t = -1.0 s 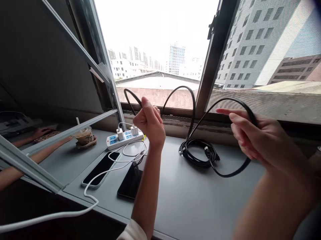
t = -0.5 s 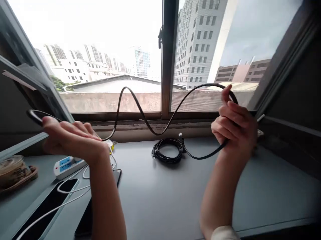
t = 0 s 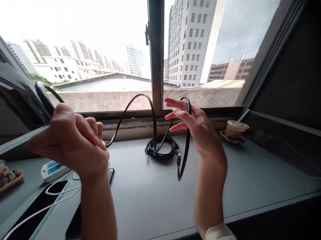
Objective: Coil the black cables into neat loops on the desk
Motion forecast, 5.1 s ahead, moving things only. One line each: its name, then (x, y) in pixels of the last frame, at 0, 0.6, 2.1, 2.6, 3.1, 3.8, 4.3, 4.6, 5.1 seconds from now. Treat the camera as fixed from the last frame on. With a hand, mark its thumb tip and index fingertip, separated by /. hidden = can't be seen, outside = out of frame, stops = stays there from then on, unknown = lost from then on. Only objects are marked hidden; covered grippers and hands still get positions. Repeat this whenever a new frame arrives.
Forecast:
black HDMI cable: (153, 127) (156, 131) (155, 123) (150, 121) (159, 115) (183, 117) (173, 111) (159, 107) (146, 123)
right hand: (175, 110)/(166, 100) (156, 109)/(143, 107) (160, 118)/(157, 112) (156, 108)/(173, 127) (167, 103)/(180, 122) (186, 105)/(198, 132) (189, 105)/(196, 126) (174, 100)/(179, 115) (154, 108)/(159, 95)

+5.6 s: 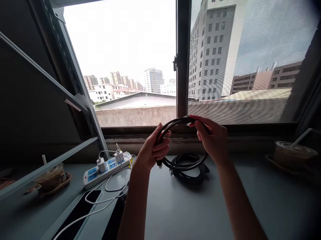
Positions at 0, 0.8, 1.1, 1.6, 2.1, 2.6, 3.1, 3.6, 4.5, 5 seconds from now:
black HDMI cable: (183, 141) (186, 143) (186, 143) (184, 145) (185, 147) (187, 143) (190, 158) (191, 164) stops
left hand: (161, 124)/(170, 137) (173, 127)/(181, 131) (173, 126)/(182, 133) (173, 126)/(174, 139) (173, 125)/(166, 143) (179, 140)/(172, 152) (176, 150)/(173, 145) (176, 158)/(176, 155) (166, 160)/(166, 163) (167, 169)/(167, 173)
right hand: (195, 123)/(189, 116) (190, 125)/(188, 118) (191, 125)/(190, 116) (188, 126)/(191, 133) (199, 127)/(188, 117) (192, 123)/(195, 118) (193, 148)/(194, 146) (192, 150)/(193, 152) (206, 151)/(208, 153) (209, 165)/(213, 168)

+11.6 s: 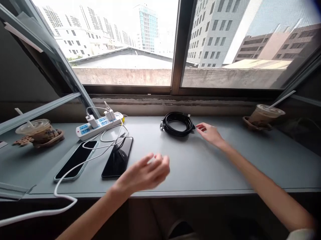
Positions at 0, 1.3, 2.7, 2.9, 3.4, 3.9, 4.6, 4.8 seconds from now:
black HDMI cable: (178, 123) (178, 123) (178, 123) (178, 123) (176, 120) (171, 122) (139, 121) (139, 119)
bundle of coiled black cables: (178, 127) (178, 127) (178, 127) (178, 127) (177, 124) (174, 126) (141, 124) (144, 122)
left hand: (163, 167)/(164, 161) (166, 135)/(163, 139) (166, 138)/(164, 141) (165, 138)/(164, 141) (190, 133)/(181, 128) (182, 134)/(174, 134) (150, 127)/(150, 124) (154, 125)/(151, 125)

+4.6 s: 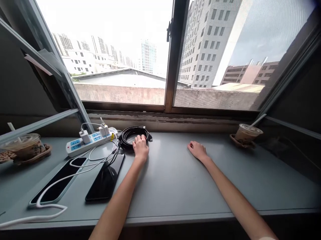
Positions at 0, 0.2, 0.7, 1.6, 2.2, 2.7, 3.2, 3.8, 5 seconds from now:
black HDMI cable: (134, 137) (134, 135) (133, 132) (166, 122) (156, 121) (161, 111) (167, 113) (174, 112) (176, 121)
bundle of coiled black cables: (134, 141) (138, 139) (134, 128) stops
left hand: (144, 143)/(145, 140) (148, 141)/(146, 141) (142, 127)/(139, 127) (169, 98)/(171, 103) (170, 94)/(169, 106) (102, 86)/(118, 94) (101, 88)/(116, 114) (146, 89)/(141, 122) (169, 111)/(164, 91)
right hand: (188, 145)/(191, 148) (188, 144)/(191, 147) (187, 144)/(190, 145) (188, 137)/(189, 143) (164, 105)/(168, 122) (210, 90)/(199, 89) (221, 96)/(213, 79) (188, 99)/(176, 98) (174, 107)/(172, 105)

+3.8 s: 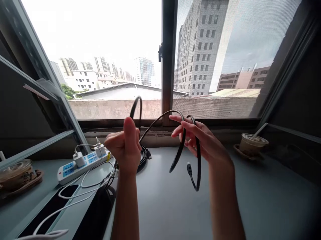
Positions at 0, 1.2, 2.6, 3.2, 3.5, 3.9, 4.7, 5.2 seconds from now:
black HDMI cable: (170, 133) (173, 140) (180, 121) (171, 113) (166, 118) (165, 124) (166, 133) (167, 137)
left hand: (132, 122)/(131, 152) (165, 131)/(159, 110) (174, 132)/(173, 154) (150, 116)/(154, 128) (145, 118)/(146, 127) (134, 114)/(146, 128) (151, 123)/(149, 132) (155, 123)/(158, 134)
right hand: (181, 122)/(170, 119) (167, 132)/(166, 127) (185, 120)/(199, 142) (182, 112)/(186, 122) (173, 117)/(195, 98) (177, 117)/(185, 102) (174, 119)/(173, 114) (171, 121)/(168, 119)

